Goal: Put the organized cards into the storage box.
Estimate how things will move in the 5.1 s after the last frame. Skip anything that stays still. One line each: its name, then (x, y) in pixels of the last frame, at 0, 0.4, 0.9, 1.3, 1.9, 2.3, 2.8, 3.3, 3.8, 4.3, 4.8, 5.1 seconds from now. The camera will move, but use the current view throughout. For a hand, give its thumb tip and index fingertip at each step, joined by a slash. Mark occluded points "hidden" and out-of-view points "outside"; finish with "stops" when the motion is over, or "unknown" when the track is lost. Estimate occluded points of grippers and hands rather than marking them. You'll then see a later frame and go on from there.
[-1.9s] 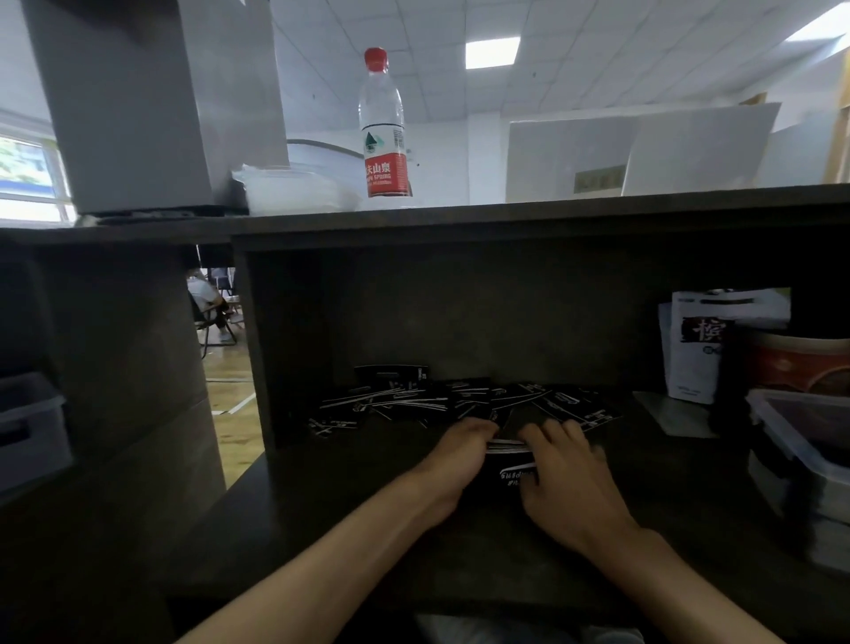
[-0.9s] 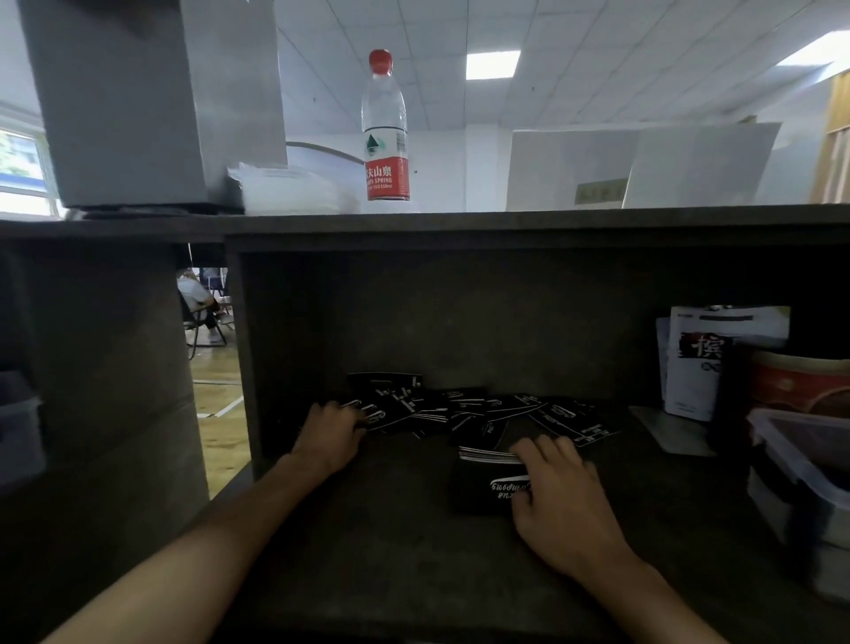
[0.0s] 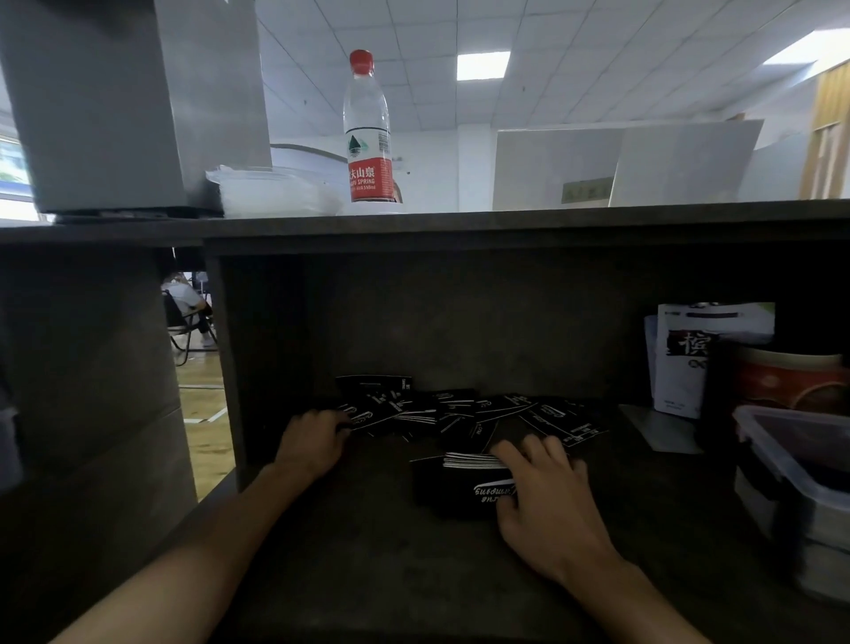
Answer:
stack of black cards: (478, 486) (475, 483) (478, 480) (478, 476) (479, 474) (478, 486) (476, 488) (474, 487) (412, 475) stops
black printed card: (353, 421) (403, 458) (436, 476) hidden hidden hidden hidden hidden hidden hidden hidden hidden
black printed card: hidden hidden hidden (417, 459) (412, 440) (408, 431) hidden hidden hidden hidden hidden hidden
black printed card: hidden hidden hidden hidden hidden hidden hidden (350, 419) (385, 442) hidden hidden hidden
black printed card: hidden hidden hidden hidden hidden hidden hidden hidden hidden hidden (345, 417) (362, 461)
left hand: (347, 427)/(351, 420) (374, 433)/(394, 429) (427, 468)/(436, 467) (409, 456)/(418, 456) (389, 427)/(404, 430) (375, 439)/(373, 406) (436, 408)/(466, 449) (342, 433)/(330, 421) (345, 442)/(361, 432) (337, 401)/(346, 404) (327, 425)/(324, 409) (348, 436)/(370, 431)
right hand: (496, 489)/(485, 442) (495, 487)/(487, 439) (495, 488)/(496, 428) (497, 487)/(500, 421) (497, 486)/(500, 418) (499, 484)/(492, 445) (496, 491)/(489, 454) (489, 490)/(482, 451) (428, 471)/(426, 432) (439, 471)/(426, 436) (437, 470)/(424, 433) (436, 472)/(439, 406)

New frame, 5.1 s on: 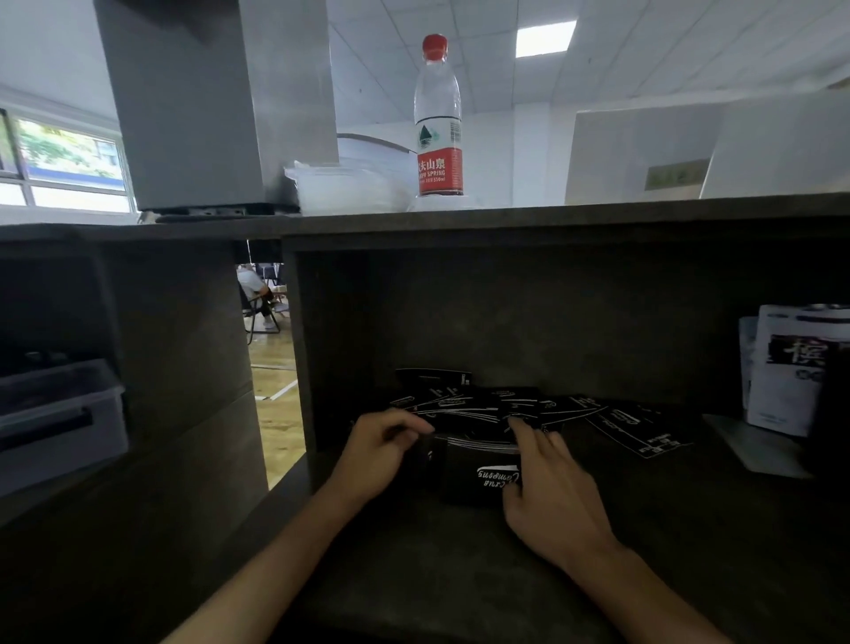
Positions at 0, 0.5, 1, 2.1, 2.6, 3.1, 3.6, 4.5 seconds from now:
black printed card: hidden hidden hidden hidden (426, 421) (429, 467) hidden hidden
black printed card: (434, 378) (434, 378) (434, 378) (434, 378) (434, 378) (434, 378) (439, 380) (411, 447)
left hand: (413, 432)/(436, 429) (396, 380)/(391, 392) (392, 424)/(390, 420) (402, 410)/(387, 408) (423, 418)/(401, 407) (421, 463)/(439, 468) (410, 382)/(409, 358) (406, 465)/(426, 449)
right hand: (503, 476)/(507, 408) (498, 481)/(492, 433) (500, 481)/(493, 432) (499, 482)/(491, 438) (501, 482)/(493, 435) (503, 483)/(491, 434) (498, 482)/(484, 432) (504, 477)/(499, 420)

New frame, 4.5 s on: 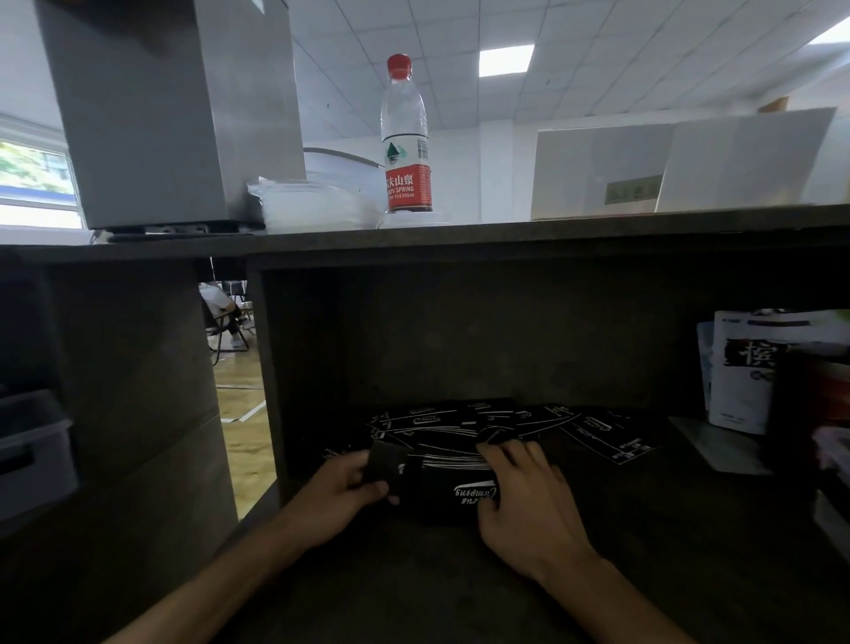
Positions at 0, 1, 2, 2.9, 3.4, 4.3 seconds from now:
stack of black cards: (457, 490) (455, 489) (459, 494) (461, 491) (470, 490) (503, 486)
black printed card: hidden (428, 422) (389, 449) hidden hidden hidden
left hand: (383, 487)/(403, 469) (416, 441)/(402, 426) (374, 421)/(401, 443) (427, 473)/(435, 476) (449, 448)/(445, 441) (400, 404)/(412, 400)
right hand: (483, 494)/(476, 435) (476, 495)/(470, 441) (479, 500)/(464, 446) (478, 498)/(482, 431) (484, 502)/(484, 450) (520, 493)/(514, 441)

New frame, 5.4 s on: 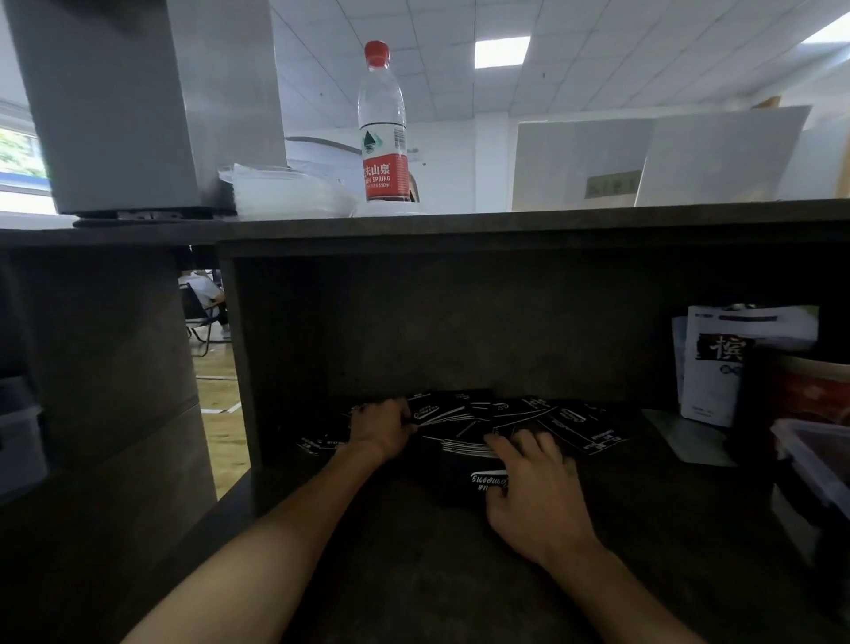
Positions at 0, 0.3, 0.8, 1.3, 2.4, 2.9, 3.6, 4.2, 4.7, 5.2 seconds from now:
black printed card: (424, 410) (410, 402) (377, 398) (412, 410) hidden hidden hidden hidden hidden hidden
black printed card: hidden hidden hidden hidden hidden hidden hidden (409, 417) (352, 387) (432, 428)
left hand: (415, 424)/(408, 417) (389, 404)/(389, 401) (359, 404)/(364, 400) (403, 428)/(380, 384) (372, 403)/(361, 385) (421, 450)/(444, 456) (414, 430)/(405, 419) (402, 422)/(391, 418) (349, 397)/(358, 402) (405, 424)/(418, 417)

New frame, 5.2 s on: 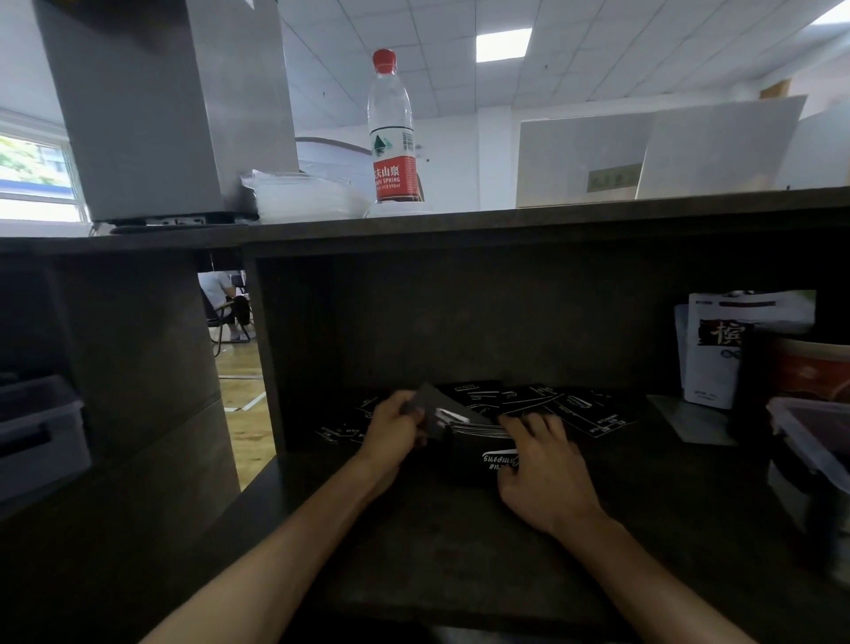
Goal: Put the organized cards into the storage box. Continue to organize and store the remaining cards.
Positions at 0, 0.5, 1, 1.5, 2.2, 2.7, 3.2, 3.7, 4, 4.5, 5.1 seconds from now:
stack of black cards: (479, 454) (479, 454) (481, 455) (480, 456) (480, 460) (493, 458) (485, 456) (798, 356) outside outside outside
black printed card: hidden (391, 417) (399, 399) (437, 415) hidden hidden hidden hidden hidden hidden hidden
left hand: (419, 411)/(431, 405) (392, 429)/(365, 412) (394, 403)/(352, 352) (414, 435)/(426, 420) (433, 433)/(451, 455) (461, 418)/(477, 414) (471, 408)/(481, 403) (575, 441)/(567, 422) outside/(813, 412) outside outside/(847, 439)
right hand: (500, 464)/(500, 408) (499, 464)/(492, 409) (500, 465)/(495, 410) (502, 464)/(497, 407) (498, 472)/(494, 412) (509, 470)/(504, 411) (503, 481)/(506, 425) (842, 355)/(834, 331) outside outside/(849, 457) outside

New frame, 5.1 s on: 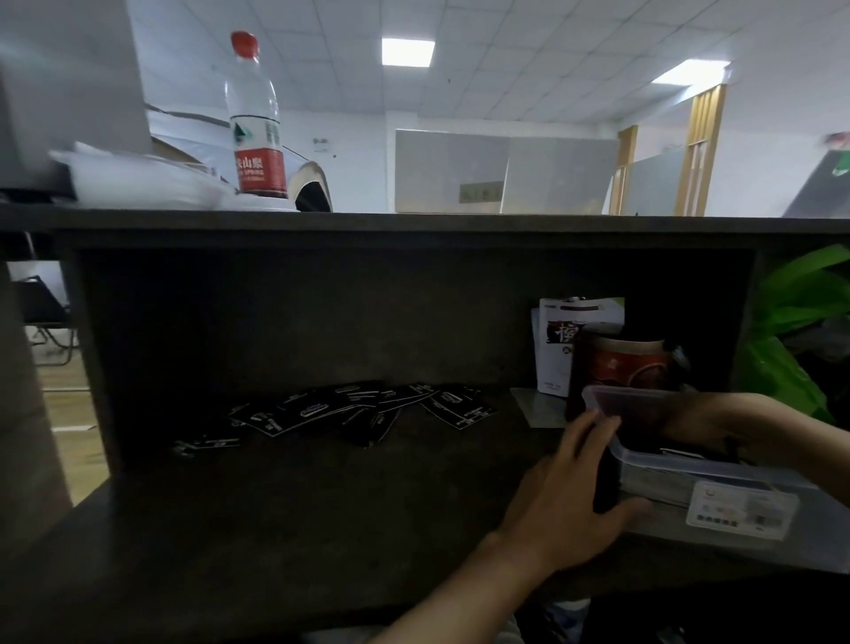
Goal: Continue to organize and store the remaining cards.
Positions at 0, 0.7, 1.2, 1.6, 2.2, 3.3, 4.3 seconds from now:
black printed card: hidden hidden (237, 445) (224, 458) (297, 495) (349, 434) (359, 436)
black printed card: hidden (297, 414) (297, 414) (297, 414) (297, 414) (292, 412) (317, 414)
left hand: (649, 502)/(623, 417) (255, 446)/(232, 422) (240, 457)/(213, 444) (235, 470)/(189, 483) (283, 489)/(275, 452) (284, 437)/(272, 406) (307, 447)/(294, 420)
right hand: (653, 432)/(651, 440) (373, 445)/(370, 430) (349, 457)/(352, 444) (349, 456)/(349, 448) (332, 455)/(338, 464) (368, 427)/(370, 409) (368, 432)/(372, 416)

